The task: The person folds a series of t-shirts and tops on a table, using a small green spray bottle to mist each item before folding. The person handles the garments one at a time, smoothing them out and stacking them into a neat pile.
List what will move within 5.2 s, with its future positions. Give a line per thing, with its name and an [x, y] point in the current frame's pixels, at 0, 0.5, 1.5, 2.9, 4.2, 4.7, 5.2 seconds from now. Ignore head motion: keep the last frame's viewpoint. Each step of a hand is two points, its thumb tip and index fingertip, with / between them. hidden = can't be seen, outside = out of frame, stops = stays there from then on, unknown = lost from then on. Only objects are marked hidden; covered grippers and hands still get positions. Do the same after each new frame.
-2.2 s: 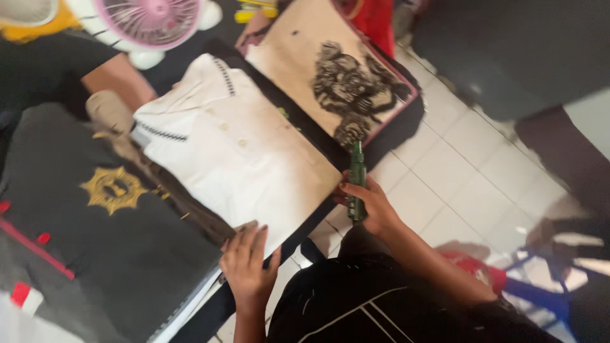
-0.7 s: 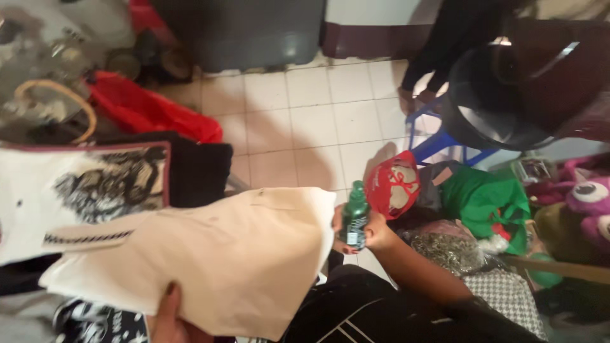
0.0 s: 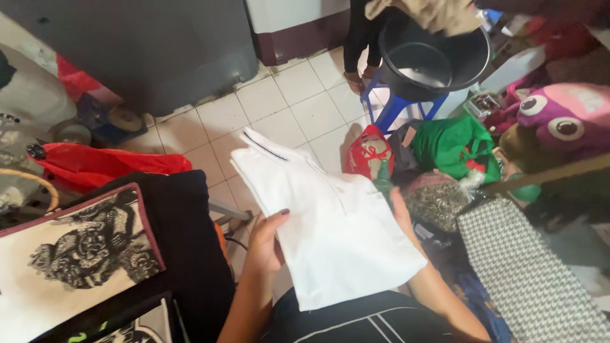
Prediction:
green spray bottle: [383, 181] [407, 197] [407, 196] [404, 187] [386, 177] [336, 173] [267, 100]
white polo shirt with patterned collar trim: [334, 229] [338, 239] [340, 234] [346, 230] [356, 237] [320, 242] [227, 181]
left hand: [284, 215]/[295, 202] [282, 209]/[283, 190] [284, 210]/[287, 192] [288, 211]/[291, 195] [310, 248]/[303, 233] [272, 277]/[259, 262] [176, 262]/[146, 242]
right hand: [393, 191]/[360, 194] [383, 217]/[380, 210] [380, 216]/[387, 186] [382, 207]/[385, 178] [380, 201]/[372, 183] [334, 202]/[316, 179] [248, 138]/[226, 114]

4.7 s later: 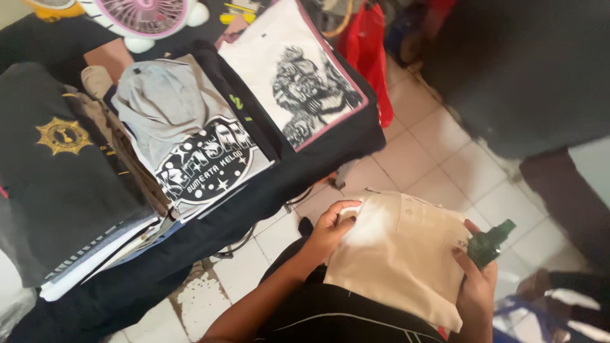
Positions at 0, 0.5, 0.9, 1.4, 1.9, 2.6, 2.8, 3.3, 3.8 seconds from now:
green spray bottle: [488, 244] [531, 142] [454, 38] [285, 34] [23, 121] [151, 96] [166, 88] [156, 87] [168, 57]
white polo shirt with patterned collar trim: [400, 255] [420, 145] [375, 94] [251, 129] outside [13, 210] [12, 205] stops
gray t-shirt with round KEPISAH logo: [189, 135] [189, 135] [189, 135] [189, 135] [189, 135] [189, 135] [189, 135] [181, 149] [188, 155]
left hand: [354, 222]/[361, 206] [351, 139]/[357, 111] [319, 118]/[308, 94] [201, 192]/[129, 175] outside outside outside [113, 147]/[121, 131] [76, 122]/[79, 115]
right hand: [455, 253]/[465, 226] [474, 144]/[485, 115] [425, 68]/[418, 41] [285, 77]/[253, 46] [33, 149]/outside [155, 114]/[139, 90] [167, 108]/[155, 85] [168, 98]/[147, 78] [175, 72]/[165, 54]

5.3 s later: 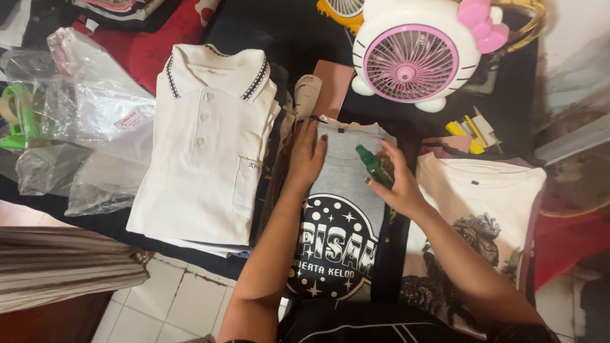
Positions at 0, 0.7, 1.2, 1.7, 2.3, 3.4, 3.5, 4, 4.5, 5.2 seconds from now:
green spray bottle: [376, 167] [408, 238] [378, 200] [330, 193] hidden [353, 251] [352, 250] [347, 211] [364, 301] [385, 297]
gray t-shirt with round KEPISAH logo: [338, 212] [325, 201] [325, 201] [325, 201] [325, 201] [325, 201] [325, 201] [325, 201] [334, 196] [335, 200]
left hand: [323, 137]/[314, 118] [339, 244]/[331, 206] [331, 242]/[319, 206] [323, 281]/[330, 259] [322, 271]/[316, 238] [328, 267]/[339, 234] [326, 271]/[337, 239] [284, 271]/[293, 242] [284, 266]/[293, 255] [283, 264]/[281, 260]
right hand: [367, 180]/[381, 141] [398, 243]/[412, 185] [368, 209]/[372, 171] [332, 206]/[321, 170] [343, 286]/[343, 245] [346, 269]/[360, 234] [343, 265]/[351, 223] [338, 220]/[343, 184] [358, 283]/[380, 274] [368, 291]/[376, 268]

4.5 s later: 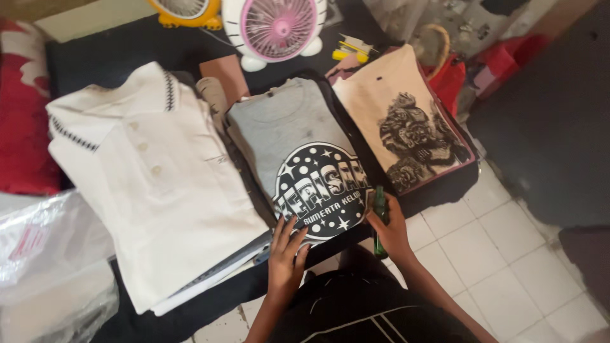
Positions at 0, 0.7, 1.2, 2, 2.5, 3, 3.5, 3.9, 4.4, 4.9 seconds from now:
green spray bottle: [380, 219] [390, 205] [396, 200] [571, 222] [546, 89] [489, 147] [494, 151] [484, 141] [444, 89] [429, 69]
gray t-shirt with round KEPISAH logo: [300, 162] [306, 159] [310, 162] [463, 251] [453, 64] [408, 119] [398, 123] [396, 119] [392, 130] [399, 126]
left hand: [306, 245]/[306, 230] [311, 230]/[309, 227] [303, 239]/[301, 230] [385, 298]/[383, 246] [421, 126]/[401, 92] [403, 176]/[392, 165] [391, 194]/[385, 186] [396, 161]/[369, 151] [339, 109]/[324, 111] [353, 86]/[326, 71]
right hand: [366, 211]/[375, 193] [377, 210]/[368, 193] [392, 192]/[371, 170] [519, 203]/[473, 178] [568, 92]/[527, 71] [479, 142]/[459, 135] [485, 155]/[463, 146] [476, 144]/[455, 137] [438, 81]/[418, 77] [418, 66]/[409, 54]

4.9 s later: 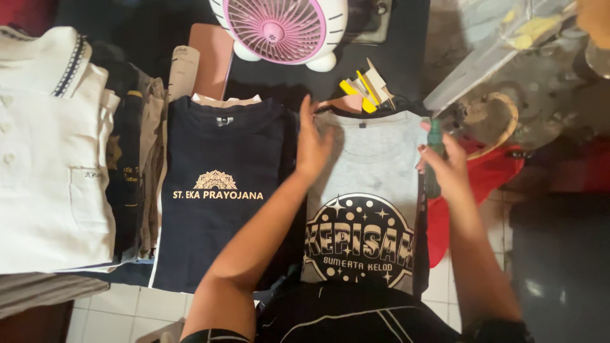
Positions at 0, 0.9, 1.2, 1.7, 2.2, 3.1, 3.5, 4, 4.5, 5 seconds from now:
green spray bottle: [434, 158] [314, 170] [278, 166] [209, 172] [296, 258] [283, 293] [277, 310] [284, 292] [333, 332] [498, 286]
black t-shirt with ST. EKA PRAYOJANA print: [219, 193] [219, 193] [219, 193] [219, 193] [219, 193] [227, 181] [231, 182] [236, 177] [234, 243] [384, 187]
left hand: [334, 130]/[308, 98] [277, 233]/[268, 201] [238, 219]/[203, 191] [239, 285]/[236, 247] [184, 279]/[184, 255] [173, 272]/[168, 272] [181, 267]/[171, 263] [171, 248]/[173, 229] [147, 300]/[156, 292] [237, 210]/[273, 186]
right hand: [420, 148]/[423, 125] [308, 188]/[303, 149] [268, 175]/[262, 151] [207, 185]/[188, 155] [280, 259]/[303, 229] [272, 202]/[264, 182] [259, 296]/[281, 254] [284, 280]/[285, 243] [340, 329]/[317, 263] [531, 314]/[502, 214]

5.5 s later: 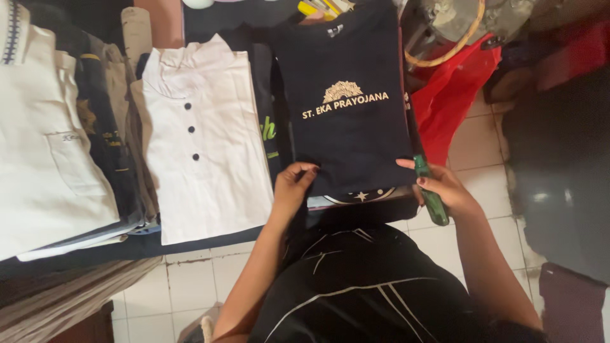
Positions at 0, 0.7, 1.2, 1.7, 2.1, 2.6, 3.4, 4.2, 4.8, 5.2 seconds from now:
green spray bottle: [431, 191] [438, 207] [402, 99] [387, 88] [393, 86] [402, 90] [253, 208] [267, 184] [224, 123] [225, 124]
black t-shirt with ST. EKA PRAYOJANA print: [345, 103] [348, 124] [354, 124] stops
left hand: [317, 168]/[320, 167] [316, 195]/[315, 188] [351, 94]/[333, 62] [336, 75]/[306, 51] [343, 84]/[315, 59] [353, 197]/[343, 167] [203, 202]/[190, 170] [197, 203]/[188, 168] [203, 211]/[194, 175] [203, 209]/[194, 175]
right hand: [415, 180]/[399, 162] [422, 213]/[404, 189] [399, 93]/[388, 55] [396, 68]/[375, 51] [402, 64]/[382, 47] [408, 68]/[391, 51] [238, 218]/[240, 178] [251, 198]/[263, 159] [214, 140]/[216, 98] [211, 136]/[218, 103]

